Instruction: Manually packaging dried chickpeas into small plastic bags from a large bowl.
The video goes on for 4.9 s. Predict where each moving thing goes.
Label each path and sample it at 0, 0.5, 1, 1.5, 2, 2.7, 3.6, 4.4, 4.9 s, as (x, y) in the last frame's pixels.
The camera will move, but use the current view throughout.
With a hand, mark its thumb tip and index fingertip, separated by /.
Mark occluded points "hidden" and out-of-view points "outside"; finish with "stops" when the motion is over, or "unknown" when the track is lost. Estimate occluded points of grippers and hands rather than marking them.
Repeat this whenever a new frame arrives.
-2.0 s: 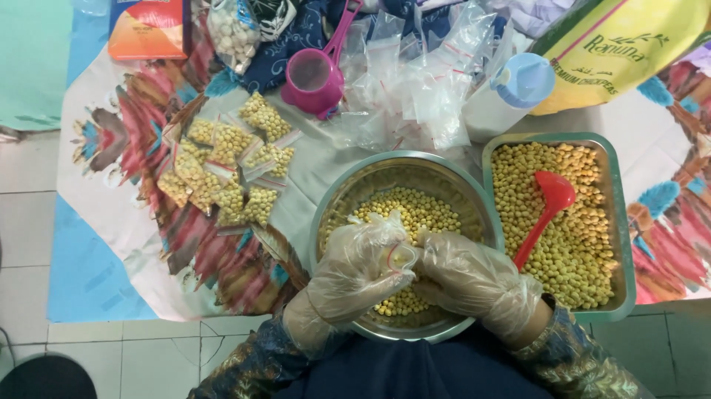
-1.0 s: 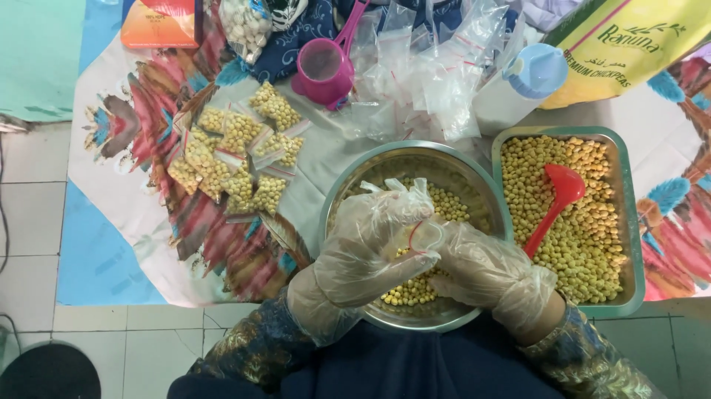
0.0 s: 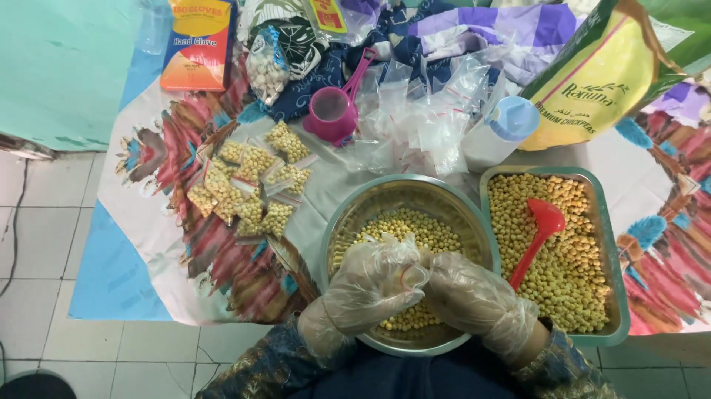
small clear zip bag with red seal: (409, 278) (407, 279) (406, 278) (425, 271) (429, 267) (402, 272) (409, 265) (399, 257) (396, 254)
left hand: (420, 288)/(417, 265) (415, 292)/(415, 261) (417, 294)/(413, 258) (437, 290)/(436, 249) (447, 281)/(444, 246) (419, 284)/(413, 244) (428, 274)/(422, 251) (411, 267)/(409, 240) (409, 266)/(407, 240)
right hand: (424, 273)/(407, 260) (411, 305)/(399, 267) (417, 309)/(408, 298) (464, 297)/(446, 271) (474, 285)/(456, 264) (438, 305)/(426, 259) (410, 300)/(402, 282) (409, 269)/(409, 229) (401, 272)/(384, 260)

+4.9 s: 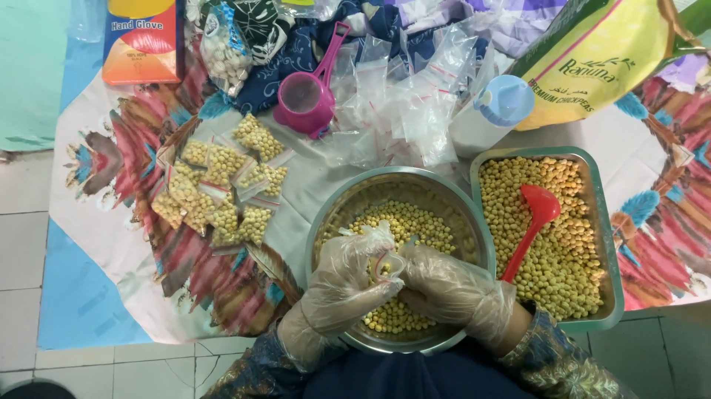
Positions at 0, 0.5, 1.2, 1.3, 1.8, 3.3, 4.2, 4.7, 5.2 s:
small clear zip bag with red seal: (384, 267) (386, 267) (393, 269) (394, 266) (413, 281) (413, 273) (422, 286) (402, 273) (409, 281)
left hand: (399, 280)/(396, 251) (403, 273)/(400, 257) (405, 274)/(402, 247) (409, 278)/(403, 249) (429, 292)/(428, 260) (431, 292)/(423, 244) (442, 298)/(438, 262) (421, 286)/(411, 245) (429, 292)/(423, 248)
right hand: (391, 282)/(371, 271) (395, 264)/(363, 258) (425, 269)/(414, 257) (434, 266)/(427, 252) (457, 284)/(450, 270) (435, 258)/(399, 255) (463, 305)/(446, 277) (435, 270)/(425, 232) (413, 301)/(402, 272)

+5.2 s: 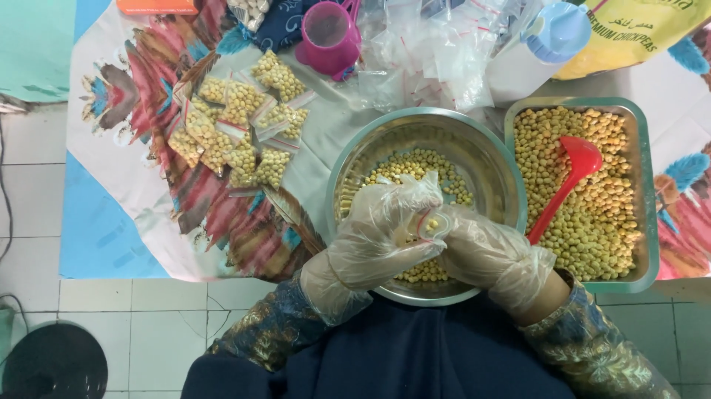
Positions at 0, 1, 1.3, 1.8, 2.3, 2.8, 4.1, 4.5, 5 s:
small clear zip bag with red seal: (425, 227) (420, 228) (420, 225) (418, 225) (426, 219) (429, 225) (422, 214) (414, 222) (412, 215)
left hand: (446, 238)/(442, 194) (444, 236)/(442, 207) (434, 238)/(430, 200) (481, 233)/(489, 208) (443, 232)/(443, 197) (448, 239)/(452, 207) (437, 234)/(431, 200) (429, 232)/(422, 191) (428, 229)/(423, 191)
right hand: (424, 259)/(414, 229) (461, 248)/(442, 221) (465, 236)/(454, 211) (427, 252)/(418, 224) (462, 221)/(449, 213) (466, 240)/(441, 216) (425, 221)/(422, 177) (415, 233)/(415, 195) (433, 240)/(428, 214)

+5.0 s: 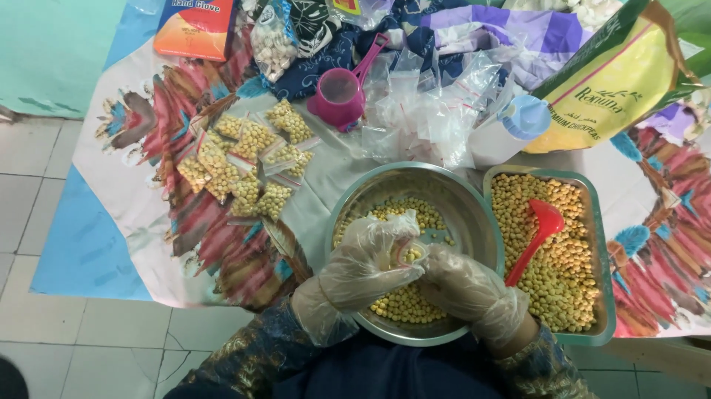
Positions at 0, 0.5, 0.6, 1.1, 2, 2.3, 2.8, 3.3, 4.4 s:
small clear zip bag with red seal: (405, 255) (432, 253) (432, 258) (422, 260) (422, 264) (414, 255) (412, 254) (418, 257) (430, 293)
left hand: (420, 268)/(416, 234) (447, 271)/(448, 234) (446, 274)/(447, 236) (444, 274)/(450, 252) (439, 277)/(437, 245) (425, 269)/(424, 232) (425, 267)/(424, 239) (433, 272)/(434, 237) (453, 321)/(459, 310)
right hand: (417, 284)/(414, 258) (484, 276)/(479, 264) (478, 274)/(467, 260) (456, 272)/(437, 257) (461, 266)/(453, 264) (415, 284)/(421, 249) (432, 278)/(424, 263) (458, 269)/(442, 249) (467, 293)/(456, 280)

